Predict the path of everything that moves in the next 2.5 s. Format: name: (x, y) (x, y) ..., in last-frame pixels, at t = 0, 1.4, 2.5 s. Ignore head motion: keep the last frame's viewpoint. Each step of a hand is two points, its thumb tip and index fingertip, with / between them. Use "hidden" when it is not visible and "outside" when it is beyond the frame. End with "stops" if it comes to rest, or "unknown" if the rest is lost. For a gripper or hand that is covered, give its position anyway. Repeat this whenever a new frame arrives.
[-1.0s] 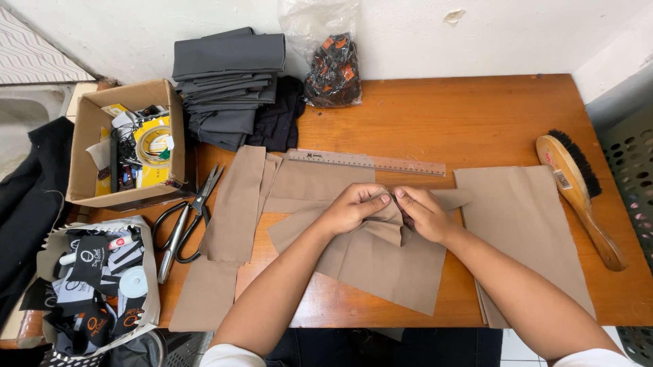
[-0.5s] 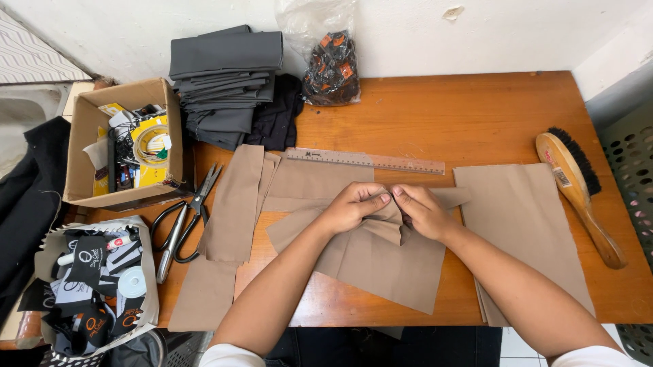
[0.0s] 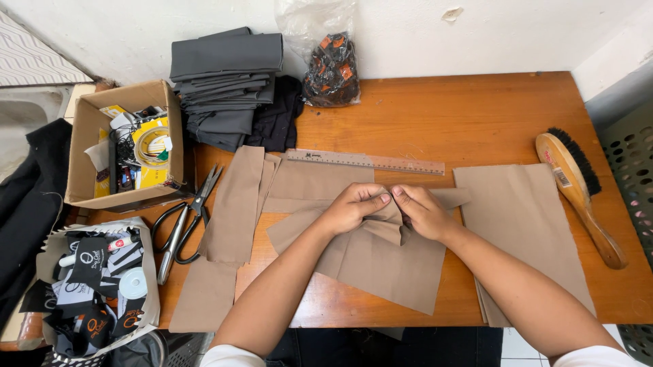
tan fabric panel: (380, 250) (376, 225) (390, 244)
small black thread snips: (404, 216) (440, 153) outside
left hand: (388, 196)/(384, 209) (279, 143)/(285, 136) (386, 210)/(396, 181)
right hand: (394, 189)/(403, 214) (435, 164)/(438, 149) outside

